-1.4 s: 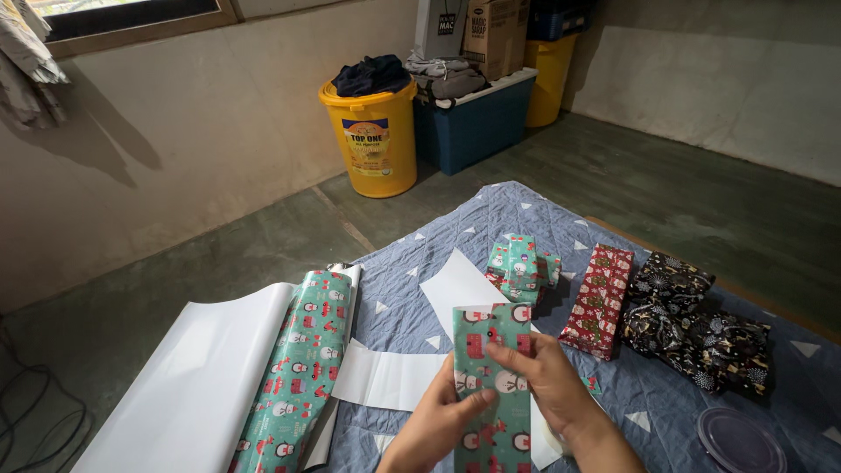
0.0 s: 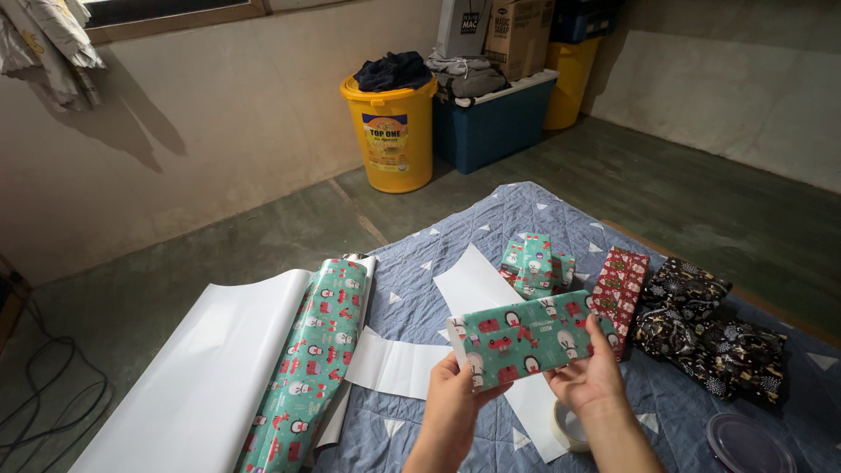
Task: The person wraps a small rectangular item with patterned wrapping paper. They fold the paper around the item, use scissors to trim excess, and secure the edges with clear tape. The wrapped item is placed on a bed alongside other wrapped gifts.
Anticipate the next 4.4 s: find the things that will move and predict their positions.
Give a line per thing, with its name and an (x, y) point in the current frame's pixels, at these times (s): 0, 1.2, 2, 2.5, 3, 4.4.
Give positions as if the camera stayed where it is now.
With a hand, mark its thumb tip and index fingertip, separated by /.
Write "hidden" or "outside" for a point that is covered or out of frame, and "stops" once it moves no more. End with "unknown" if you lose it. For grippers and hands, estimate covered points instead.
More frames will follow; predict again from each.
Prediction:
small gift in green patterned paper: (523, 340) (538, 347) (517, 316) (442, 345) (417, 357) (423, 399)
left hand: (480, 354)/(495, 351) (515, 348)/(534, 350) (444, 359)/(481, 325) (464, 354)/(464, 346) (450, 363)/(448, 356) (459, 393)/(460, 392)
right hand: (592, 320)/(570, 326) (569, 319)/(551, 317) (573, 314)/(562, 316) (503, 346)/(492, 340) (502, 347)/(497, 343) (620, 472)/(631, 455)

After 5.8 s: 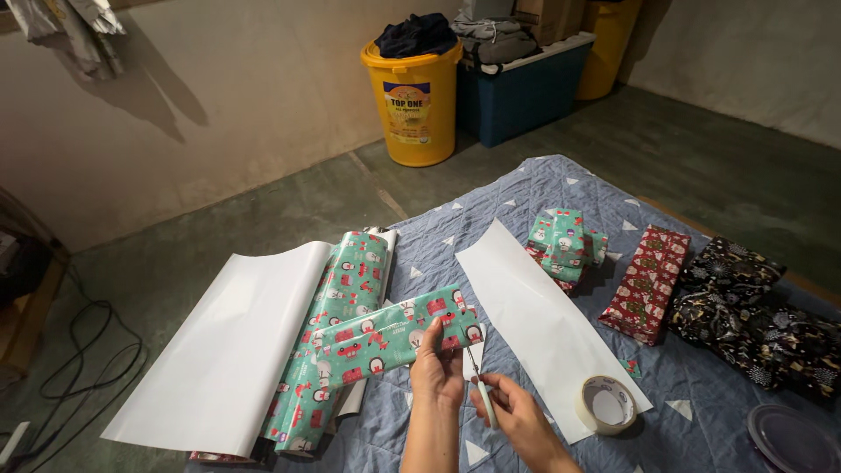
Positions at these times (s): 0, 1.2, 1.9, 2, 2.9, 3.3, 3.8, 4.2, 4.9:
small gift in green patterned paper: (397, 338) (390, 343) (397, 344) (398, 344) (405, 350) (406, 350) (420, 347) (421, 347) (426, 356)
scissors with pale green handles: (484, 392) (478, 388) (483, 387) (482, 386) (487, 386) (488, 386) (505, 381) (507, 381) (514, 378)
left hand: (434, 325)/(434, 325) (431, 327)/(433, 332) (438, 327)/(437, 333) (438, 328)/(438, 333) (449, 337)/(444, 336) (448, 335)/(446, 340) (468, 337)/(466, 337) (470, 340)/(471, 338) (478, 354)/(473, 353)
right hand: (478, 395)/(475, 385) (469, 385)/(465, 382) (475, 389)/(472, 385) (476, 390)/(472, 384) (478, 392)/(476, 389) (479, 394)/(477, 388) (496, 386)/(489, 380) (495, 385)/(491, 380) (501, 379)/(497, 380)

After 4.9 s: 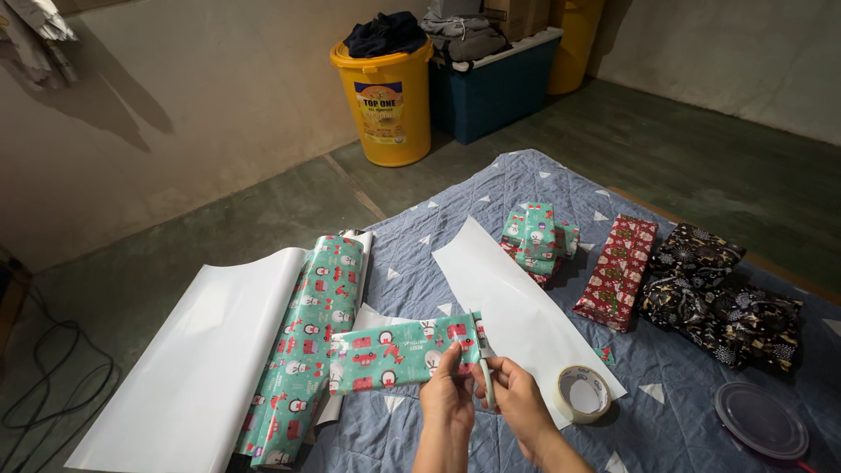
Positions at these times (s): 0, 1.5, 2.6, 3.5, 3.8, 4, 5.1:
small gift in green patterned paper: (403, 353) (405, 353) (416, 327) (454, 350) (459, 354) (460, 357) (473, 350)
scissors with pale green handles: (485, 369) (502, 408) (473, 439) stops
left hand: (454, 348)/(450, 347) (426, 359)/(427, 354) (419, 332)/(424, 325) (437, 338)/(449, 334) (448, 341)/(455, 337) (449, 344)/(454, 340) (469, 354)/(468, 350)
right hand: (476, 371)/(473, 372) (500, 457)/(509, 429) (480, 329)/(469, 322) (467, 335)/(458, 327) (471, 339)/(457, 342) (469, 344)/(458, 345) (475, 335)/(468, 337)

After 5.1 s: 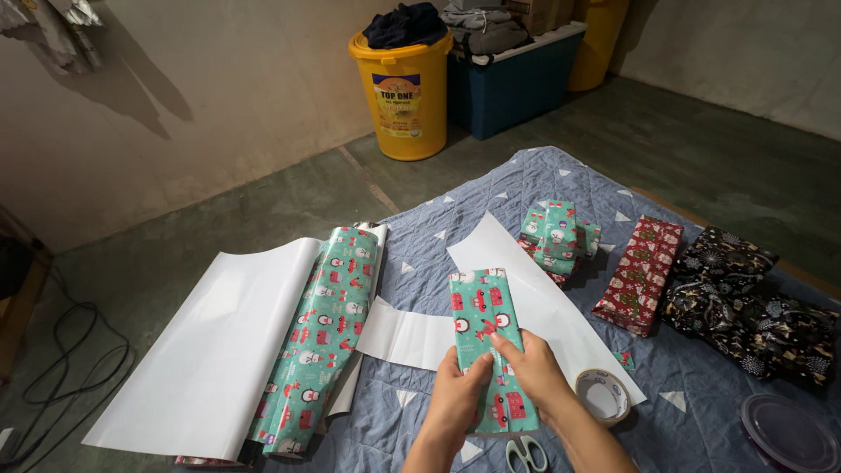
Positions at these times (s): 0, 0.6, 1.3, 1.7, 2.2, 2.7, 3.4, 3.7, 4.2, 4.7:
small gift in green patterned paper: (491, 349) (505, 340) (502, 316) (449, 327) (479, 334) (485, 339) (508, 413) (508, 447) (456, 418) (446, 398)
left hand: (489, 354)/(487, 350) (495, 368)/(494, 357) (488, 350)/(488, 335) (441, 333)/(435, 324) (471, 347)/(459, 331) (471, 356)/(465, 333) (505, 417)/(504, 386) (505, 462)/(505, 435) (437, 401)/(449, 399) (424, 381)/(438, 379)
right hand: (495, 334)/(487, 336) (517, 322)/(505, 328) (503, 325)/(498, 322) (505, 345)/(502, 338) (497, 339)/(491, 300) (495, 345)/(497, 332) (514, 365)/(503, 363) (510, 408)/(506, 409) (496, 394)/(494, 374) (480, 409)/(456, 372)

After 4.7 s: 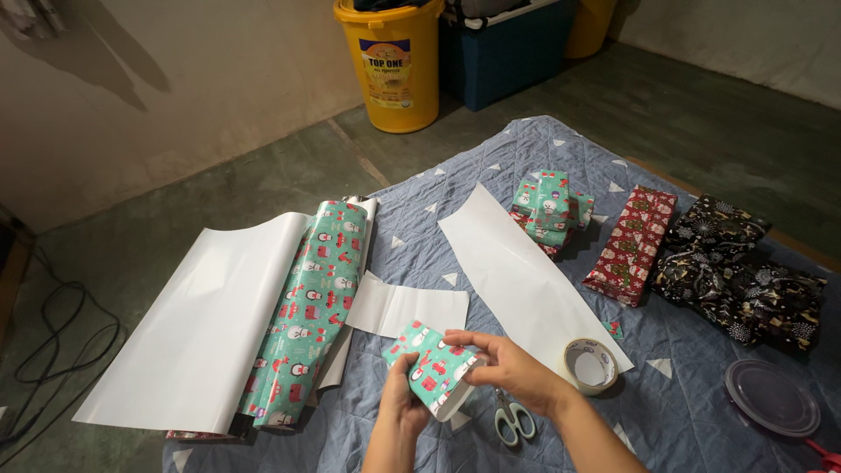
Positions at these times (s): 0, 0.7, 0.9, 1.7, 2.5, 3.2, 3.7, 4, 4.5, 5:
small gift in green patterned paper: (435, 369) (469, 361) (498, 364) (501, 351) (495, 395) (483, 382) (480, 381) (482, 382) (486, 394) (485, 393)
left hand: (414, 353)/(428, 351) (452, 342)/(451, 326) (480, 344)/(479, 322) (516, 330)/(507, 310) (499, 377)/(495, 366) (490, 356)/(484, 342) (488, 357)/(485, 338) (490, 358)/(487, 340) (493, 369)/(490, 357) (494, 372)/(491, 357)
right hand: (468, 378)/(444, 343) (480, 344)/(476, 311) (493, 320)/(483, 306) (512, 305)/(503, 296) (497, 343)/(490, 339) (483, 339)/(475, 320) (484, 343)/(473, 324) (486, 342)/(476, 327) (487, 353)/(475, 341) (492, 356)/(477, 341)

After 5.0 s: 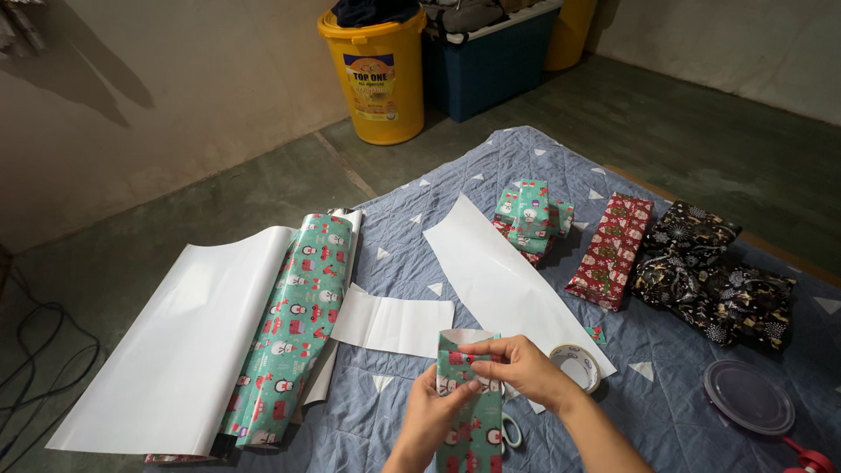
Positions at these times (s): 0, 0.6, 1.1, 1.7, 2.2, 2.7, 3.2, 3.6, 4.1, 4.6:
small gift in green patterned paper: (469, 405) (483, 407) (488, 406) (484, 405) (474, 402) (479, 400) (479, 402) (480, 402) (482, 405) (478, 410)
left hand: (477, 383)/(474, 368) (480, 382)/(465, 333) (484, 385)/(479, 358) (480, 385)/(474, 358) (472, 381)/(473, 354) (475, 381)/(470, 352) (477, 381)/(472, 354) (473, 381)/(452, 321) (472, 366)/(452, 344) (440, 366)/(430, 341)
right hand: (474, 367)/(460, 353) (480, 367)/(468, 357) (486, 369)/(473, 355) (484, 373)/(483, 309) (498, 346)/(501, 353) (508, 317)/(495, 339) (485, 347)/(476, 351) (481, 346)/(473, 349) (481, 348)/(478, 352) (466, 360)/(465, 367)

